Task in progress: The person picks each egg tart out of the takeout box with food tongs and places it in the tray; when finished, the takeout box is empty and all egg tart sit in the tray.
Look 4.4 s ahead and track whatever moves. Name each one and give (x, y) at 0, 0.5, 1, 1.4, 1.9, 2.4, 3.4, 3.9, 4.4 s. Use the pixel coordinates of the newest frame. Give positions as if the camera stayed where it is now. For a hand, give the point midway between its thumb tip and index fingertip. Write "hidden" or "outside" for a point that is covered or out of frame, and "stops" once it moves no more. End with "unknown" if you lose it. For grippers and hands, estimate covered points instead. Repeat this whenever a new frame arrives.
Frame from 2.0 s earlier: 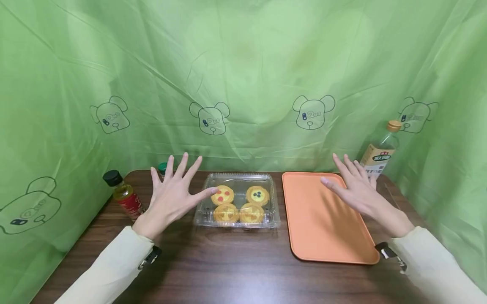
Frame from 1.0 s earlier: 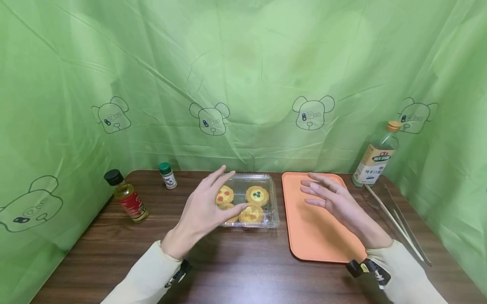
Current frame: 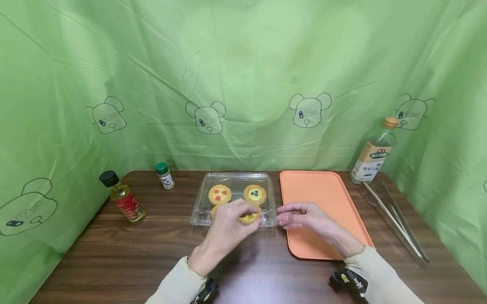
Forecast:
left hand: (259, 220) (263, 227) (266, 228) (266, 229) (266, 229) (266, 228) (268, 228) (265, 227) (265, 225)
right hand: (281, 217) (276, 226) (276, 229) (277, 231) (275, 231) (276, 230) (276, 229) stops

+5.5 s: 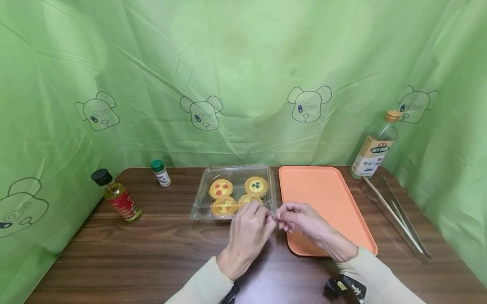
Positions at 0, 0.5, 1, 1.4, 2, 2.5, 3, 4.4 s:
left hand: (265, 219) (266, 217) (261, 203) (270, 209) (242, 203) (212, 201) (208, 208) (200, 211)
right hand: (276, 220) (276, 219) (275, 221) (275, 209) (275, 207) (277, 207) stops

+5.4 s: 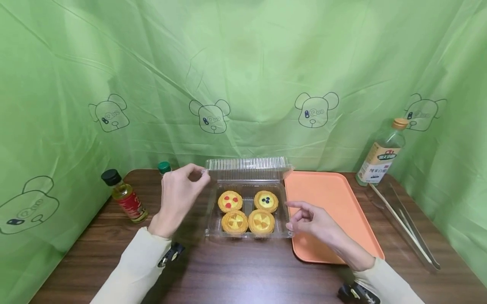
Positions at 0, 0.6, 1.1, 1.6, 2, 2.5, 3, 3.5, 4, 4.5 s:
clear plastic takeout box: (248, 202) (249, 203) (250, 205) (251, 209) (250, 213) (249, 218) stops
egg tart with red fruit topping: (230, 202) (231, 209) (232, 211) (231, 220) (231, 221) (230, 224) (229, 224) stops
left hand: (202, 173) (208, 151) (211, 154) (211, 163) (213, 169) (212, 176) (213, 180) (211, 181) (210, 180) (206, 185)
right hand: (288, 215) (290, 224) (292, 229) (294, 237) (294, 238) (293, 243) (292, 243) (288, 243) stops

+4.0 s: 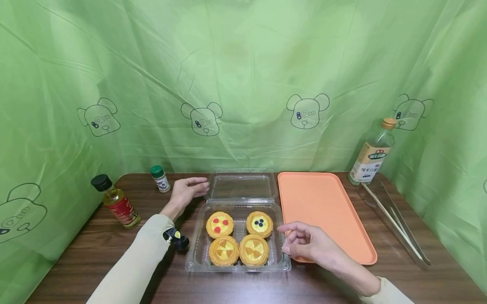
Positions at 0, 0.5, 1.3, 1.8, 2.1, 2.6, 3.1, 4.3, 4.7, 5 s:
left hand: (204, 183) (200, 188) (199, 208) (201, 213) stops
right hand: (281, 243) (280, 243) (281, 243) (281, 243) (281, 242) (316, 210) (359, 189) (397, 209) (398, 213) (398, 215)

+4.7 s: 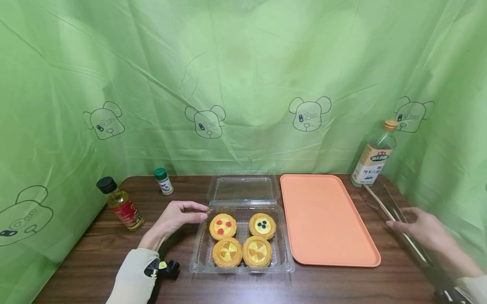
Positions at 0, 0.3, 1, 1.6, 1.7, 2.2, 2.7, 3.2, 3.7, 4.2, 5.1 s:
metal food tongs: (399, 224) (399, 224) (400, 214) (373, 200) (366, 200) (334, 201) (296, 214) (272, 222) (266, 227) (266, 228) (260, 228)
right hand: (400, 215) (400, 217) (404, 211) (378, 201) (371, 200) (334, 200) (297, 213) (274, 223) (267, 229) (266, 231) (260, 230)

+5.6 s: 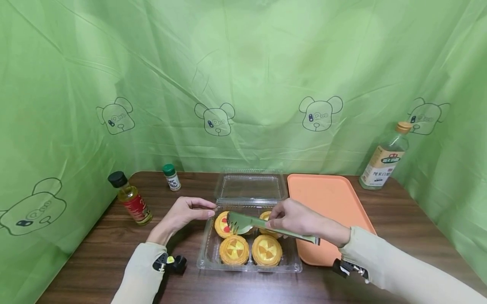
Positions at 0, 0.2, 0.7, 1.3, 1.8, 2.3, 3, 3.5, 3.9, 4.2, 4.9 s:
metal food tongs: (271, 228) (273, 228) (281, 224) (297, 213) (315, 201) (330, 189) (338, 188) (338, 190) (337, 191) (338, 191) (348, 187)
egg tart with red fruit topping: (228, 224) (229, 224) (234, 219) (247, 202) (264, 186) (282, 173) (298, 170) (300, 175) (300, 179) stops
right hand: (267, 230) (269, 230) (276, 224) (293, 211) (311, 199) (326, 188) (337, 185) (337, 188) (336, 192) (335, 192) (347, 186)

